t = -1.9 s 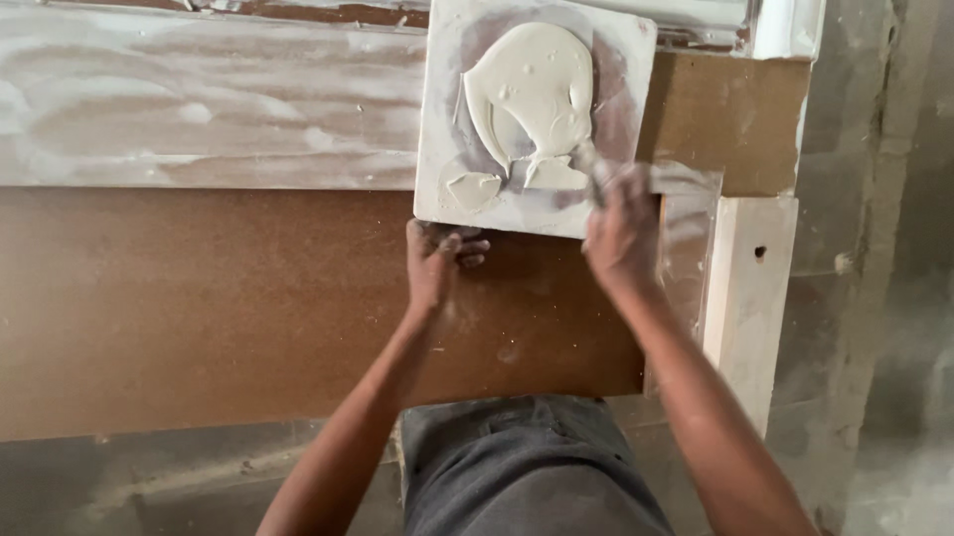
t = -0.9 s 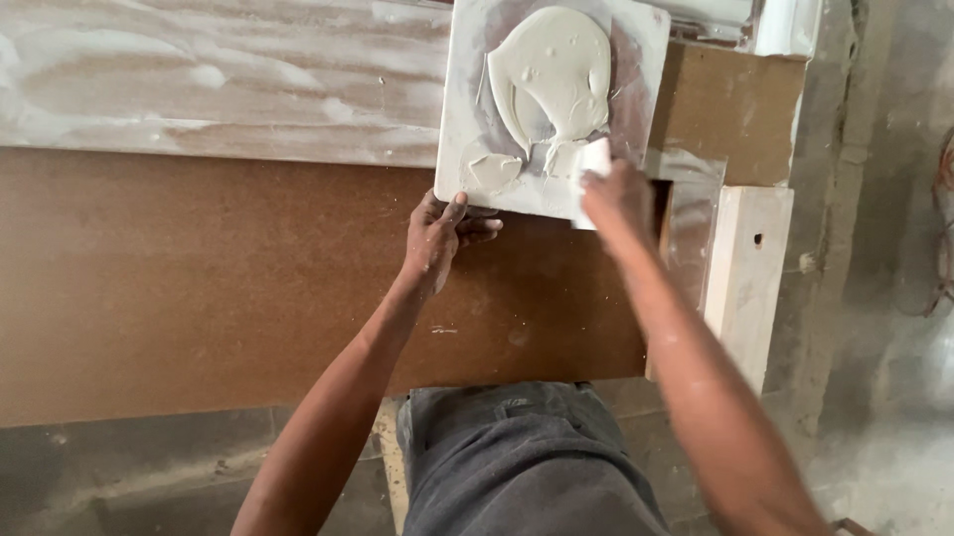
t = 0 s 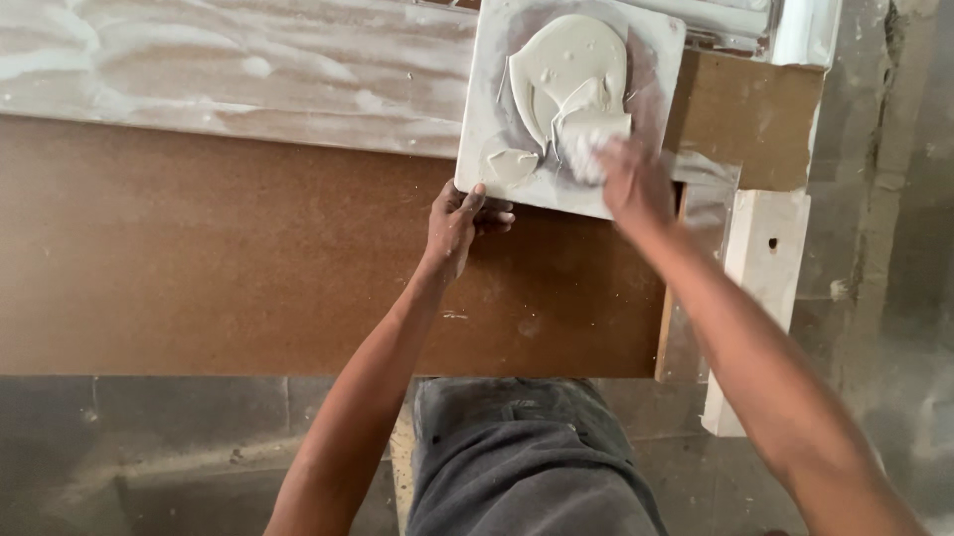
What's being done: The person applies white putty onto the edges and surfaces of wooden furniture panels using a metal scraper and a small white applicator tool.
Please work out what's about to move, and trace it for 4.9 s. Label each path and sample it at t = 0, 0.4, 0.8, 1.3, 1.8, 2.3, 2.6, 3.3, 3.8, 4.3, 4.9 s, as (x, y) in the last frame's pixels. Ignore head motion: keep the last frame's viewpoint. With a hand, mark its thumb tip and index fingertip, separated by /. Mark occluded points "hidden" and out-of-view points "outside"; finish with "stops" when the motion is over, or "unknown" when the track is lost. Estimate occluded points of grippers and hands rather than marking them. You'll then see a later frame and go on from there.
square white putty board: (569, 98) (578, 104) (585, 127) (595, 127) (538, 171) (759, 110) stops
flat metal scraper: (593, 153) (668, 136) (778, 211) (859, 185) (878, 124) (846, 155) (838, 154) (825, 154) (748, 161) (784, 167) (779, 169)
left hand: (477, 186)/(482, 185) (481, 185)/(485, 184) (515, 220)/(507, 207) (559, 256)/(541, 240) (538, 246)/(528, 244) (785, 248)/(784, 247) (819, 236)/(813, 228) (911, 226)/(903, 226) (924, 251)/(919, 252) (908, 234)/(903, 229) outside
right hand: (622, 163)/(598, 146) (665, 150)/(660, 133) (790, 227)/(779, 199) (878, 197)/(855, 175) (886, 125)/(874, 101) (863, 147)/(849, 162) (885, 157)/(860, 169) (829, 138)/(823, 170) (750, 132)/(760, 170) (796, 123)/(793, 165) (773, 144)/(777, 177)

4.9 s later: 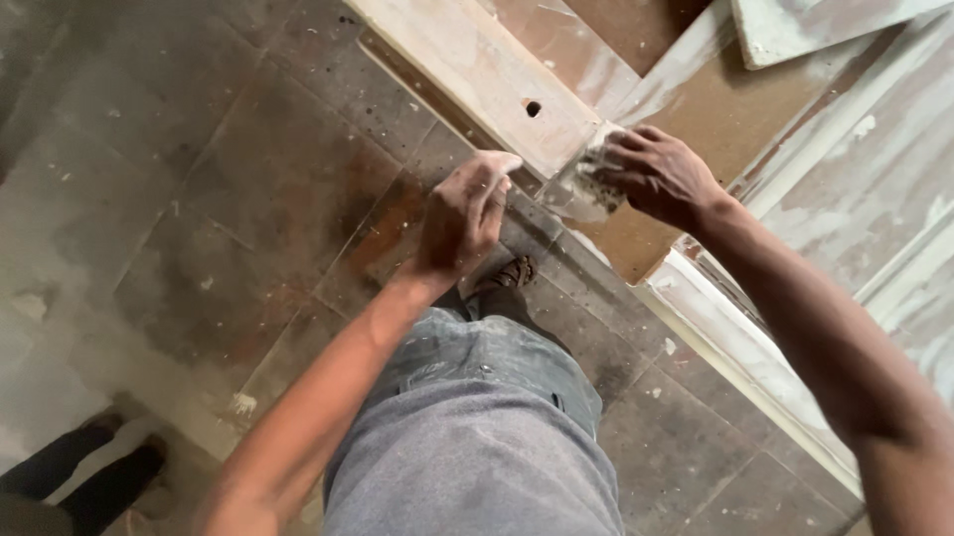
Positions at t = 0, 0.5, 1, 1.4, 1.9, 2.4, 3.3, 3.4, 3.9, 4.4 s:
flat metal scraper: (587, 176) (665, 178) (577, 189) (584, 192) (588, 181) (674, 153) (557, 146) (555, 142) (579, 189) (584, 228)
left hand: (500, 175)/(510, 163) (522, 152)/(533, 139) (516, 137)/(529, 133) (541, 156)/(554, 144) (577, 176)/(587, 166) (632, 181)/(624, 189) (550, 108)/(542, 95) (545, 102)/(539, 87) (580, 145)/(580, 133) (588, 185)/(596, 170)
right hand: (618, 179)/(584, 165) (637, 208)/(633, 199) (580, 193)/(573, 195) (585, 192)/(577, 192) (589, 183)/(583, 177) (676, 174)/(676, 152) (595, 215)/(604, 172) (592, 221)/(597, 182) (589, 253)/(641, 169) (668, 250)/(714, 192)

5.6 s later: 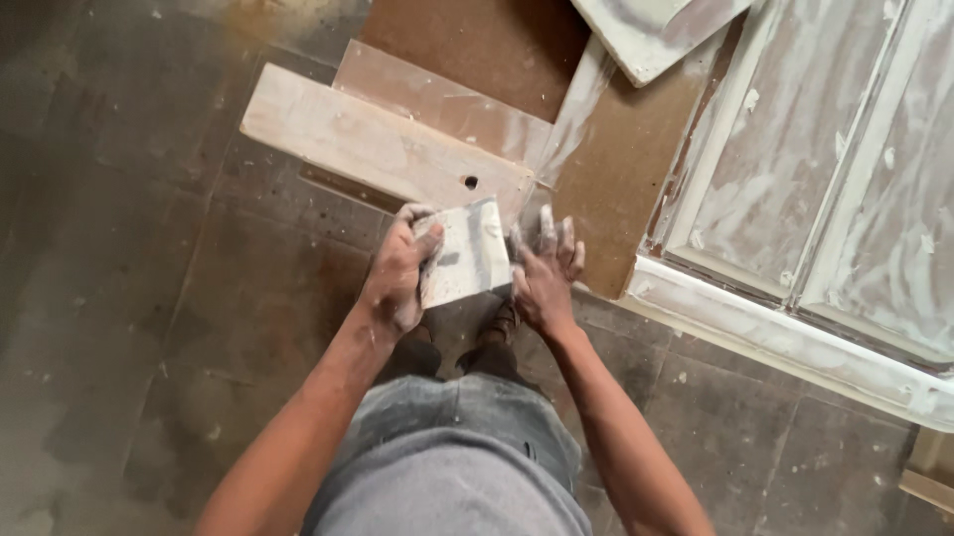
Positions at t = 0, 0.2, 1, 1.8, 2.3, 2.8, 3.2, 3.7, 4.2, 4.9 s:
flat metal scraper: (464, 253) (477, 246) (512, 249) (498, 233) (452, 224) (452, 241) (466, 239) (477, 245) (472, 280) (445, 280)
left hand: (442, 222)/(437, 210) (454, 217)/(449, 203) (500, 216)/(500, 208) (484, 202)/(481, 188) (425, 203)/(415, 193) (426, 216)/(418, 203) (441, 211)/(433, 198) (451, 220)/(442, 209) (458, 251)/(454, 240) (423, 257)/(419, 249)
right hand: (525, 266)/(520, 231) (561, 223)/(549, 201) (569, 264)/(563, 215) (580, 309)/(543, 274) (559, 199)/(549, 207) (515, 280)/(510, 248) (517, 262)/(516, 241) (538, 218)/(532, 211) (551, 298)/(561, 251) (521, 269)/(526, 238)

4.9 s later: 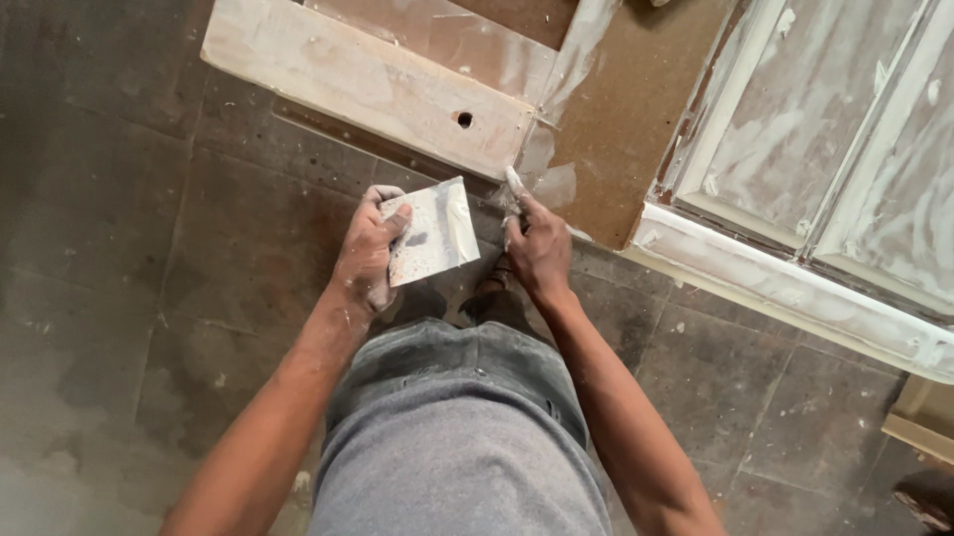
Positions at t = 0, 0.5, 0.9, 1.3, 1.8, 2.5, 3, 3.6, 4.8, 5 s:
flat metal scraper: (431, 232) (464, 241) (486, 248) (507, 249) (513, 228) (489, 244) (489, 246) (507, 263) (496, 228) (489, 243)
left hand: (406, 207)/(402, 198) (453, 207)/(448, 197) (476, 210)/(474, 200) (498, 211)/(495, 200) (497, 205)/(492, 196) (471, 211)/(468, 202) (478, 211)/(475, 200) (501, 229)/(499, 218) (475, 190)/(470, 178) (473, 204)/(468, 193)
right hand: (514, 220)/(519, 185) (501, 281)/(503, 217) (532, 292)/(547, 228) (539, 309)/(578, 244) (569, 327)/(552, 302) (606, 278)/(623, 253) (595, 274)/(618, 253) (582, 312)/(592, 307) (615, 241)/(629, 221) (620, 240)/(640, 206)

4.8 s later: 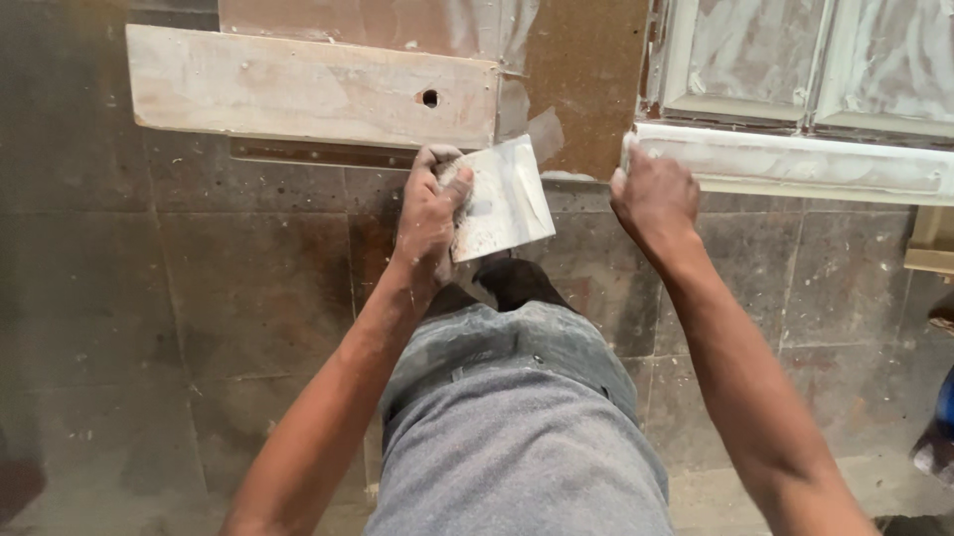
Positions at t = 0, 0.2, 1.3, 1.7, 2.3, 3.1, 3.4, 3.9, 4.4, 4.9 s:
flat metal scraper: (501, 199) (499, 218) (512, 243) (511, 237) (517, 246) (508, 238) (508, 235) (542, 189) (613, 62) outside
left hand: (467, 168)/(458, 158) (471, 184)/(462, 174) (489, 209)/(485, 200) (487, 205)/(484, 198) (493, 213)/(487, 203) (485, 205)/(479, 196) (485, 203)/(477, 194) (529, 164)/(526, 155) (598, 111)/(598, 102) outside
right hand: (619, 173)/(626, 147) (621, 170)/(630, 128) (608, 197)/(626, 160) (630, 197)/(630, 161) (660, 169)/(635, 135) (659, 174)/(634, 136) (659, 220)/(634, 188) (587, 268)/(594, 203) (630, 115)/(630, 86) outside

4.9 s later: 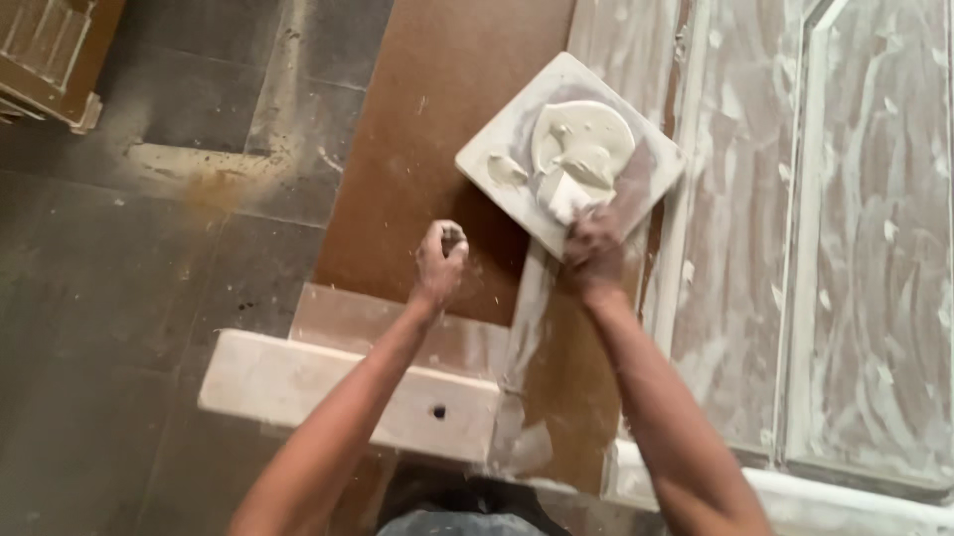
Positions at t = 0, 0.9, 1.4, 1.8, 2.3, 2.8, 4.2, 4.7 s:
square white putty board: (569, 158) (569, 153) (569, 153) (572, 154) (531, 133) (432, 92) (503, 223) (503, 223)
flat metal scraper: (572, 199) (565, 196) (585, 180) (587, 176) (612, 202) (686, 213) (627, 288) (710, 212)
left hand: (461, 245)/(461, 239) (461, 151)/(469, 140) (462, 155)/(471, 147) (475, 150)/(480, 161) (438, 165)/(442, 170) (381, 171)/(383, 170) (579, 398)/(577, 383) (568, 411)/(566, 394)
right hand: (577, 225)/(572, 206) (570, 208)/(558, 202) (573, 200)/(590, 185) (605, 191)/(588, 186) (624, 212)/(615, 196) (705, 224)/(705, 202) (650, 295)/(613, 297) (720, 206)/(714, 197)

